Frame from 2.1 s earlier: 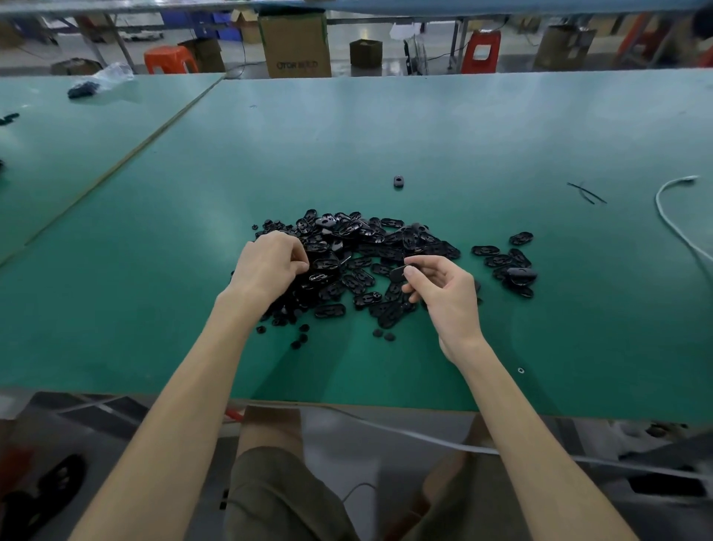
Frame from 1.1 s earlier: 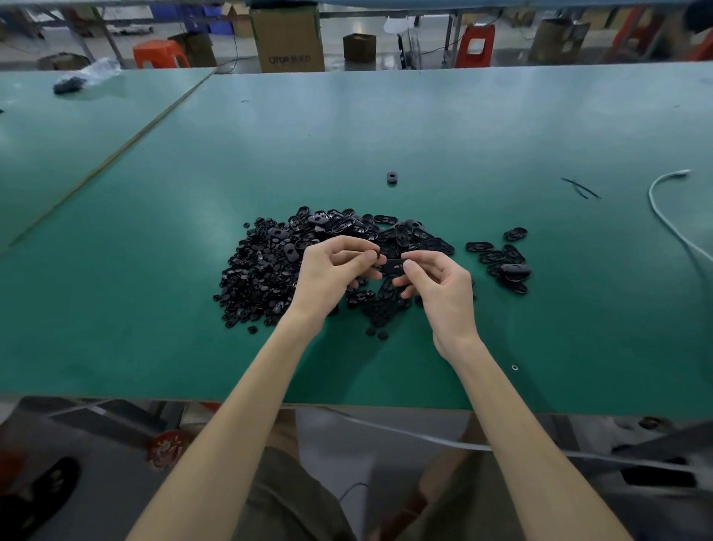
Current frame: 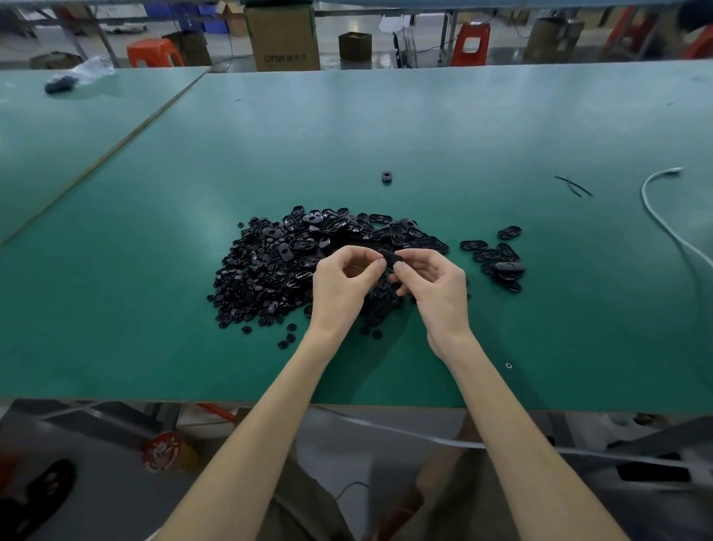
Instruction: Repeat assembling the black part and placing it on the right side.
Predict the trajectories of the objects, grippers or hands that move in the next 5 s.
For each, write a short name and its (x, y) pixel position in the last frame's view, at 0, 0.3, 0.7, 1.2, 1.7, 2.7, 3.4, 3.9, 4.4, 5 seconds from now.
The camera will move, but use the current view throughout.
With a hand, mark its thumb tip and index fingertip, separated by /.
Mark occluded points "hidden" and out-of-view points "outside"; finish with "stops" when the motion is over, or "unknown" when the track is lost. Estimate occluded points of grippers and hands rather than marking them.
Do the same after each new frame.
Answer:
black oval plastic part: (390, 260) (391, 261) (387, 262) (380, 258) (385, 256) (387, 269) (390, 267) (402, 238) (496, 234) (490, 235)
left hand: (381, 264)/(381, 262) (382, 264)/(383, 262) (381, 265)/(377, 267) (380, 263)/(379, 246) (381, 266)/(386, 243) (380, 274)/(396, 251) (384, 273)/(391, 253) (392, 247)/(397, 232) (485, 243)/(490, 230) (361, 250)/(375, 237)
right hand: (398, 267)/(398, 257) (396, 267)/(397, 257) (390, 274)/(393, 261) (389, 272)/(393, 264) (394, 260)/(394, 258) (394, 267)/(395, 271) (398, 264)/(399, 269) (413, 258)/(404, 255) (417, 270)/(406, 259) (407, 264)/(400, 260)

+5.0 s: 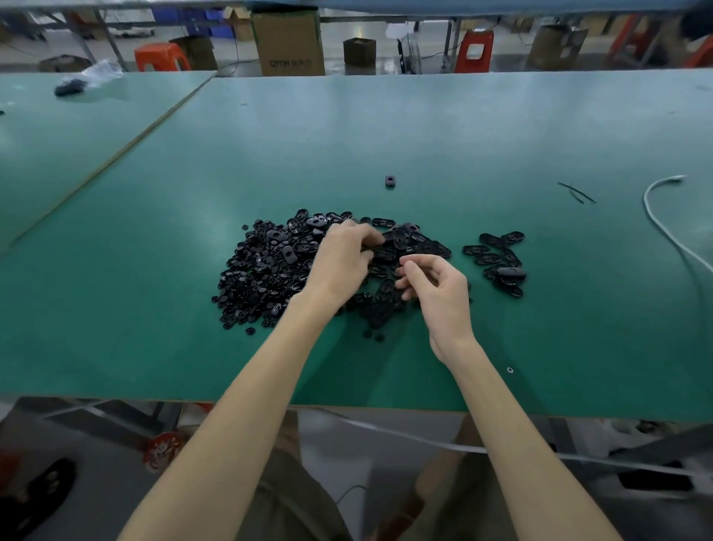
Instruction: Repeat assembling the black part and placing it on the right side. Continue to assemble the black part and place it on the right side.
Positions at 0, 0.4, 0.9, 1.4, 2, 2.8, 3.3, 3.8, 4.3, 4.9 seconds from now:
black oval plastic part: hidden (359, 269) (380, 264) (386, 263) (386, 264) (384, 263) (385, 266) (379, 266) (384, 258) (392, 269)
left hand: (363, 254)/(378, 241) (360, 268)/(354, 266) (380, 270)/(379, 262) (285, 274)/(283, 273) (343, 256)/(338, 253) (361, 260)/(365, 260) (379, 268)/(376, 268) (379, 268)/(365, 262) (387, 256)/(381, 245) (392, 273)/(388, 261)
right hand: (409, 268)/(403, 264) (409, 268)/(402, 266) (398, 261)/(390, 268) (396, 273)/(396, 266) (396, 273)/(397, 267) (394, 272)/(396, 265) (393, 274)/(393, 265) (390, 278)/(390, 269) (386, 274)/(387, 272) (398, 268)/(399, 267)

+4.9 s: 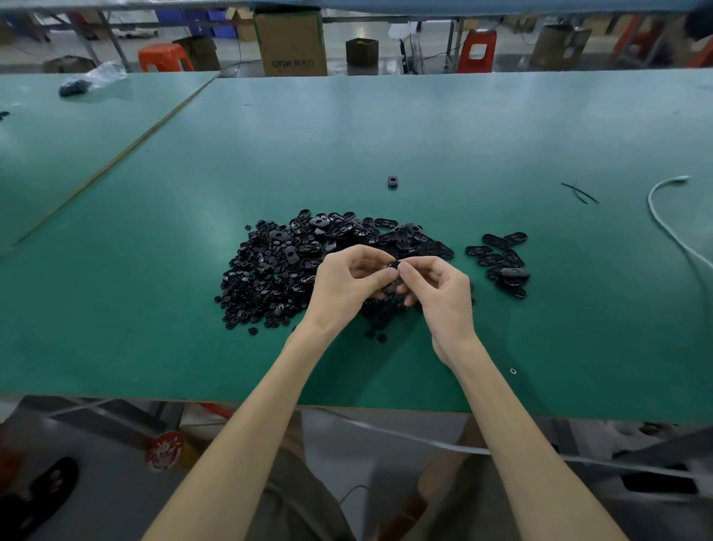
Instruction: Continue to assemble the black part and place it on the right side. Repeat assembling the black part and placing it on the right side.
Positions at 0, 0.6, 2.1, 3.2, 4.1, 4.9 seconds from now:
black oval plastic part: (394, 269) (396, 268) (506, 244) hidden hidden hidden
left hand: (394, 273)/(391, 262) (387, 272)/(393, 258) (493, 245)/(500, 237) (389, 269)/(385, 265) (292, 277)/(292, 275) (376, 265)/(370, 254)
right hand: (400, 268)/(401, 267) (403, 268)/(399, 270) (424, 270)/(409, 265) (412, 267)/(407, 264) (401, 275)/(403, 265) (405, 271)/(402, 257)

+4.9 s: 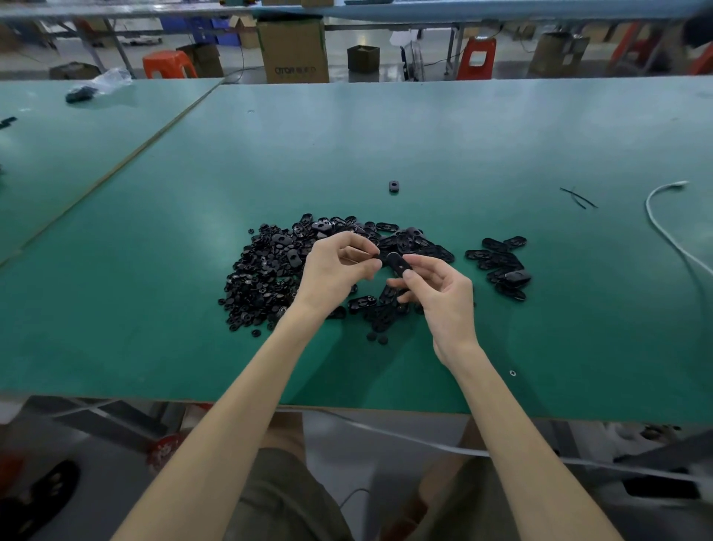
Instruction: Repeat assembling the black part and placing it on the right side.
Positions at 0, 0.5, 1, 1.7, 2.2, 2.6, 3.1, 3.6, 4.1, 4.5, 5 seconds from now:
left hand: (378, 268)/(372, 257) (387, 272)/(385, 264) (391, 265)/(392, 260) (396, 265)/(397, 262) (398, 268)/(395, 265) (396, 268)/(392, 266) (392, 268)/(390, 270) (393, 268)/(386, 259) (395, 258)/(390, 247) (383, 264)/(391, 248) (389, 277)/(397, 267)
right hand: (406, 274)/(404, 260) (405, 272)/(408, 261) (398, 275)/(406, 264) (411, 266)/(411, 263) (407, 269)/(410, 266) (405, 270)/(409, 267) (404, 270)/(407, 267) (405, 269)/(409, 265) (387, 277)/(390, 278) (404, 265)/(404, 267) (404, 270)/(404, 271)

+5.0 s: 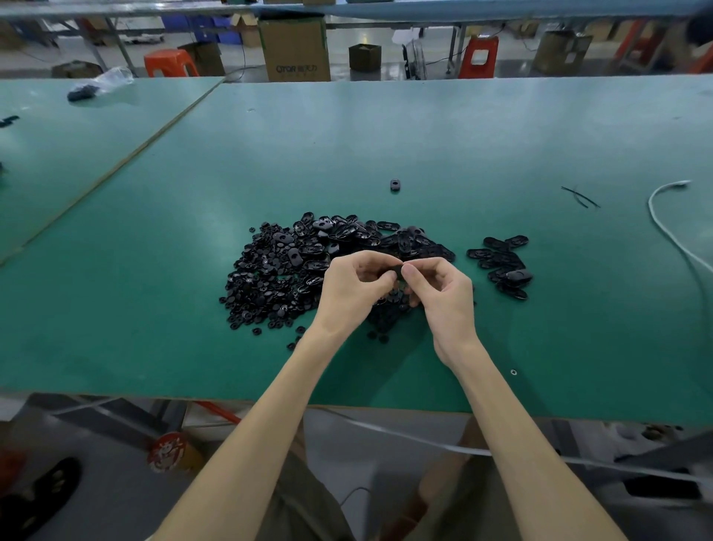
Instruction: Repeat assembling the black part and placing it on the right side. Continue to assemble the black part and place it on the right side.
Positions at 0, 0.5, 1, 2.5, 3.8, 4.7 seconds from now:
black oval plastic part: (398, 273) (402, 272) (435, 232) hidden hidden hidden
black oval plastic part: hidden hidden hidden hidden (311, 246) (392, 268)
left hand: (390, 276)/(398, 266) (394, 277)/(399, 265) (426, 237)/(433, 228) (290, 247)/(289, 240) (306, 248)/(311, 245) (281, 265)/(279, 267)

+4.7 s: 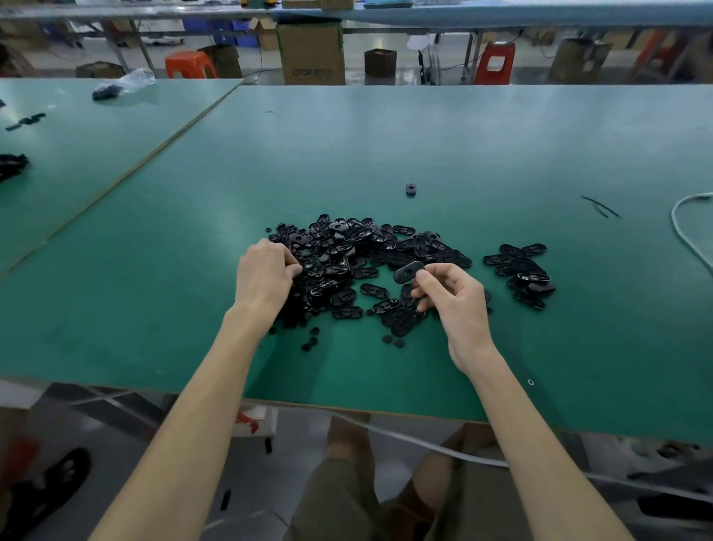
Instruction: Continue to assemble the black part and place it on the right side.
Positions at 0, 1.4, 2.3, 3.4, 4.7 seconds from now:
left hand: (297, 266)/(295, 267) (397, 269)/(397, 260) (405, 274)/(404, 272) (408, 278)/(409, 276) (392, 261)/(394, 282)
right hand: (419, 276)/(418, 275) (420, 277)/(423, 276) (420, 275)/(428, 255) (426, 277)/(424, 275) (430, 277)/(426, 271)

